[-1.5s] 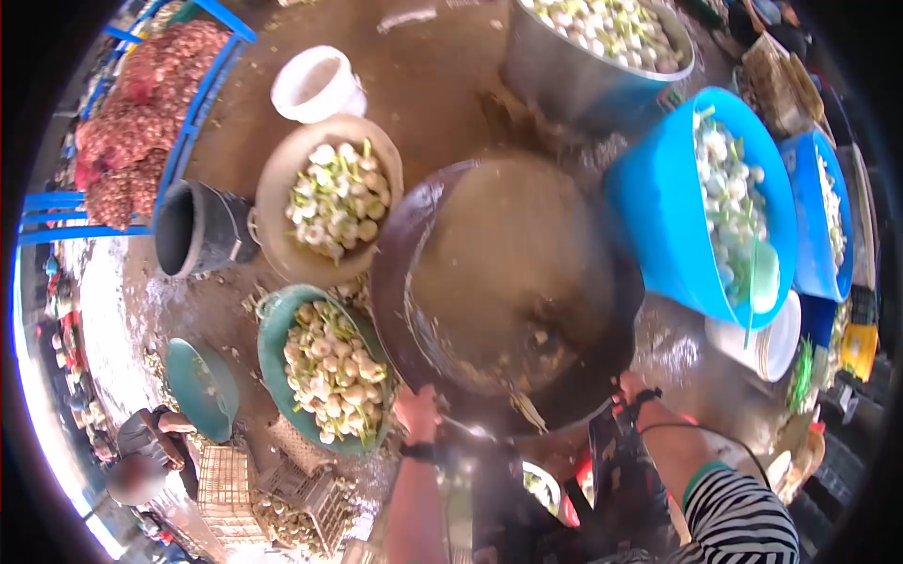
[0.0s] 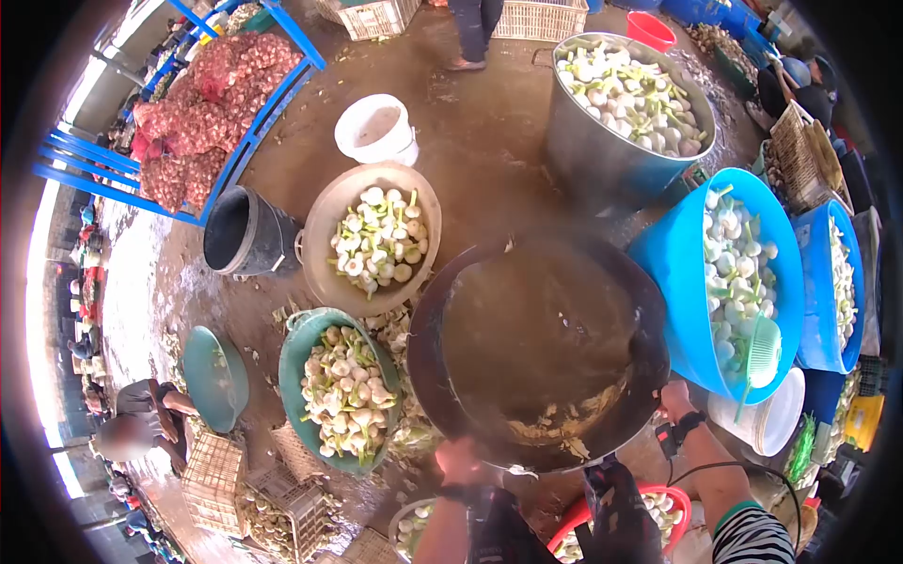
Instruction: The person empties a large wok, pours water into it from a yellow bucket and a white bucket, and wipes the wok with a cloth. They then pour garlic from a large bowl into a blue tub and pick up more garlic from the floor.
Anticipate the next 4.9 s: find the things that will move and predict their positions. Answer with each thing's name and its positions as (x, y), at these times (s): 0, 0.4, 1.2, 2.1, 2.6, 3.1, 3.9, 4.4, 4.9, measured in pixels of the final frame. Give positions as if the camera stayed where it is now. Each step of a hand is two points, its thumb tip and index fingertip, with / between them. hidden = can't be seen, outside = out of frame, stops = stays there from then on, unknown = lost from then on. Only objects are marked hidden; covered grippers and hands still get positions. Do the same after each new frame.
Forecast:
large dark metal wok-like basin: (538, 352) (532, 338) (548, 347) (544, 381) (546, 382) (541, 371) (485, 301) (500, 333) (538, 363)
left hand: (468, 442)/(469, 443) (443, 419)/(438, 421) (483, 439)/(480, 444) (464, 429)/(460, 439) (443, 415)/(448, 425) (436, 414)/(440, 425) (350, 335)/(365, 354) (373, 364)/(388, 384) (446, 439)/(456, 448)
right hand: (655, 394)/(654, 393) (633, 433)/(639, 427) (668, 362)/(667, 368) (674, 390)/(676, 389) (659, 416)/(666, 390) (641, 384)/(644, 386) (451, 161)/(481, 182) (503, 208)/(525, 225) (607, 349)/(622, 360)

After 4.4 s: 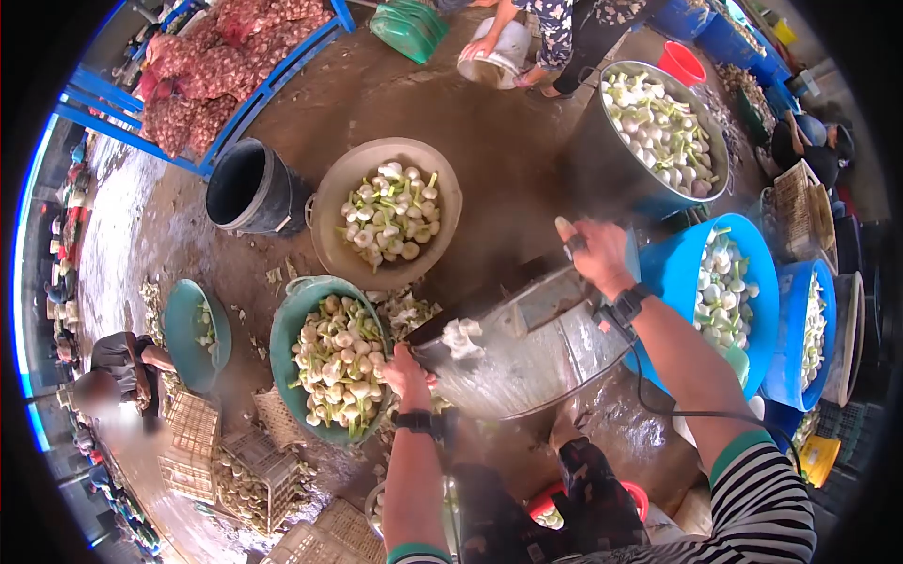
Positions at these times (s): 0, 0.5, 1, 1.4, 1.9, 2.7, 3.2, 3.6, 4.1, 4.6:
large dark metal wok-like basin: (519, 327) (555, 360) (567, 371) (562, 382) (539, 363) (540, 329) (587, 347) stops
left hand: (402, 345)/(416, 365) (459, 420)/(467, 428) (493, 436)/(487, 433) (492, 458)/(487, 448) (475, 441)/(465, 423) (476, 423)/(475, 418) (512, 453)/(503, 450) (539, 461)/(530, 453) (559, 468)/(558, 463) (689, 456)/(683, 454)
right hand: (563, 228)/(576, 244) (621, 357)/(630, 367) (650, 384)/(673, 359) (648, 420)/(645, 414) (609, 440)/(610, 430) (586, 405)/(586, 401) (652, 479)/(649, 476) (630, 547)/(627, 545) outside (635, 553)/(632, 551)

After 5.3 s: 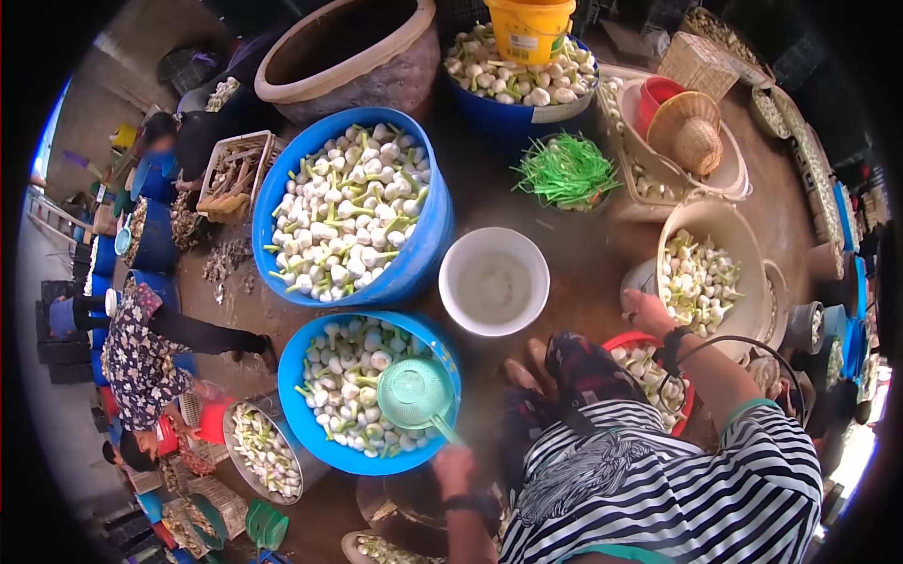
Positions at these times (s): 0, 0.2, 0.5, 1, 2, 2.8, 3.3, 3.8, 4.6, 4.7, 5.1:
yellow plastic bucket: (531, 24) (531, 24) (531, 24) (531, 18) (318, 38) (382, 81) (323, 39) (297, 100) (556, 463) (561, 466) (560, 488)
left hand: (450, 448)/(453, 449) (441, 438)/(445, 442) (466, 416)/(470, 414) (490, 312)/(490, 318) (418, 237)/(417, 257) (411, 235)/(411, 254) (405, 228)/(425, 262) (392, 240)/(411, 247) (621, 435)/(614, 434) (623, 437)/(618, 434) (622, 464)/(626, 465)
right hand: (630, 313)/(628, 291) (642, 244)/(637, 214) (584, 63)/(574, 27) (539, 29)/(536, 25) (326, 8)/(326, 6) (367, 53)/(371, 55) (302, 10)/(297, 3) (286, 39)/(268, 36) (580, 490)/(569, 511) (584, 499)/(573, 519) (566, 525)/(556, 538)

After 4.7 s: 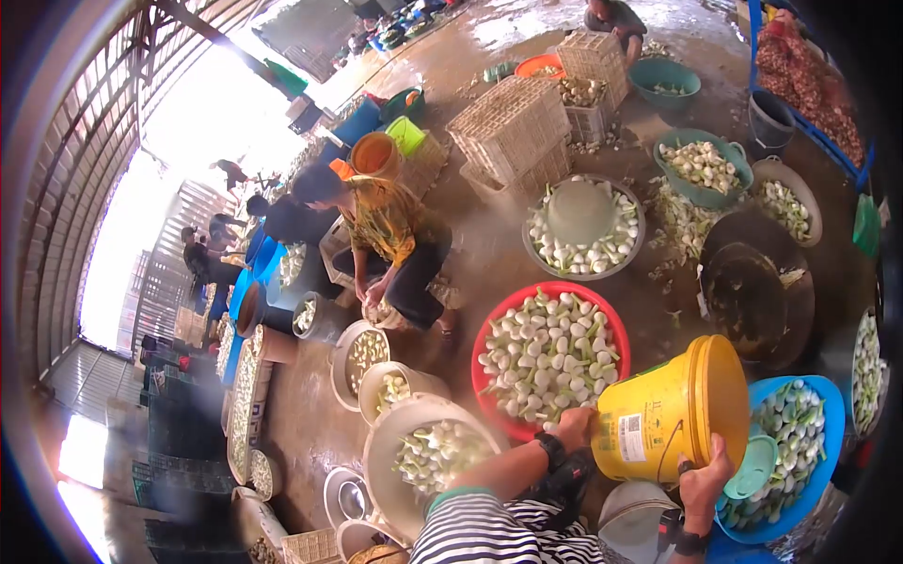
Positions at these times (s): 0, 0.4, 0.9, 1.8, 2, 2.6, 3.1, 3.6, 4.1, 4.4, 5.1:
large dark metal wok-like basin: (755, 289) (755, 289) (755, 289) (755, 289) (755, 289) (755, 289) (755, 289) (754, 276) (783, 256) (769, 271) (787, 231)
yellow plastic bucket: (670, 413) (732, 346) (774, 288) (841, 229) (822, 227) (739, 177) (721, 202) (729, 201) stops
left hand: (594, 410)/(598, 414) (614, 407)/(606, 396) (634, 338)/(635, 340) (732, 256)/(731, 267) (735, 262)/(733, 271) (681, 218)/(684, 223) (672, 215)/(676, 220) (706, 287)/(702, 287) (772, 267)/(768, 270) (723, 284)/(721, 286) (774, 224)/(770, 224)
right hand: (689, 458)/(708, 438) (703, 385)/(716, 364) (741, 320)/(744, 304) (768, 293)/(770, 292) (755, 286)/(758, 286) (738, 320)/(741, 314) (723, 325)/(726, 317) (720, 328)/(724, 327) (781, 324)/(782, 321) (740, 329)/(742, 329) (784, 291)/(785, 284)

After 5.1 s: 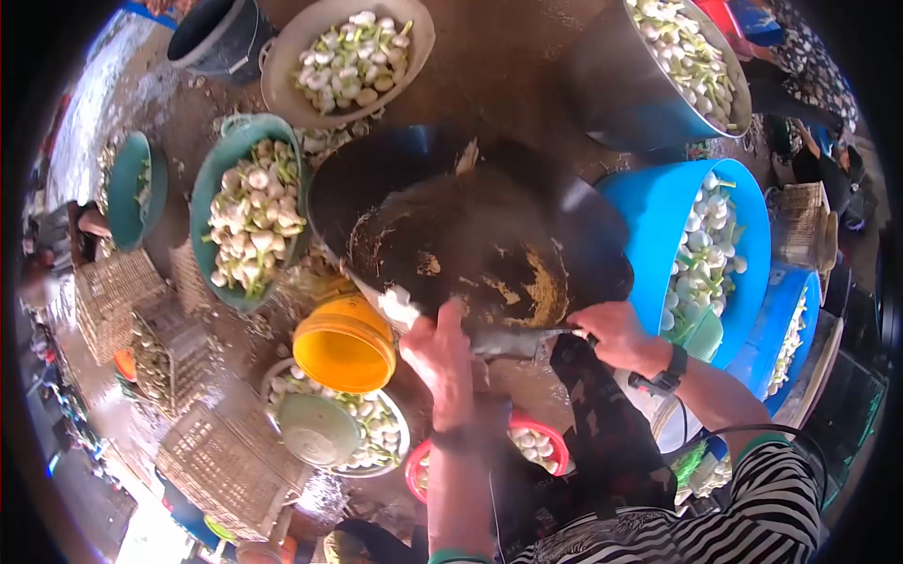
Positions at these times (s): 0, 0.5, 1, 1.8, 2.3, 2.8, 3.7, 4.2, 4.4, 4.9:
large dark metal wok-like basin: (470, 237) (496, 163) (525, 143) (502, 222) (487, 249) (485, 261) (499, 173) (489, 195) (484, 189) (484, 183)
left hand: (452, 301)/(454, 331) (509, 33)/(512, 64) (586, 6)/(587, 26) (470, 270)/(469, 298) (476, 347)/(480, 358) (477, 380)/(471, 364) (476, 250)/(447, 233) (427, 361)/(435, 351) (380, 384)/(388, 373) (367, 399)/(369, 394)
right hand: (587, 332)/(575, 320) (651, 148)/(650, 135) (689, 117)/(685, 117) (612, 306)/(619, 289) (643, 302)/(641, 306) (618, 308)/(616, 304) (618, 251)/(616, 249) (564, 284)/(568, 281) (551, 287)/(559, 280) (378, 390)/(362, 380)

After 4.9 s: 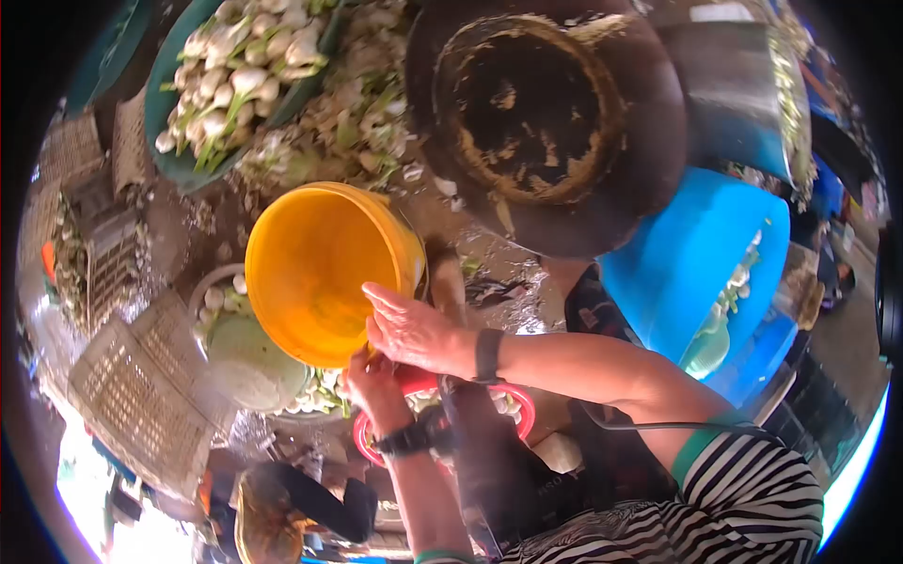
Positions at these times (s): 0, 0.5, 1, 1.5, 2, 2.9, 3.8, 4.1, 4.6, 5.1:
large dark metal wok-like basin: (545, 113) (545, 113) (545, 113) (545, 113) (545, 113) (538, 116) (548, 66) (527, 59) (519, 63) (542, 107)
yellow plastic bucket: (334, 275) (472, 291) (666, 253) (700, 238) (415, 255) (400, 156) stops
left hand: (362, 342)/(361, 334) (354, 400)/(366, 385) (462, 414)/(441, 397) (486, 396)/(458, 380) (364, 364)/(381, 340) (451, 222)/(449, 221) (620, 86)/(617, 85) (495, 108)/(485, 98) (477, 97)/(469, 100) (488, 136)/(475, 146)
right hand: (396, 336)/(373, 319) (491, 383)/(492, 361) (602, 307)/(590, 276) (626, 296)/(619, 269) (439, 380)/(420, 369) (608, 237)/(611, 215) (665, 155)/(680, 157) (636, 175)/(651, 181) (652, 176)/(654, 180) (673, 196)/(674, 199)

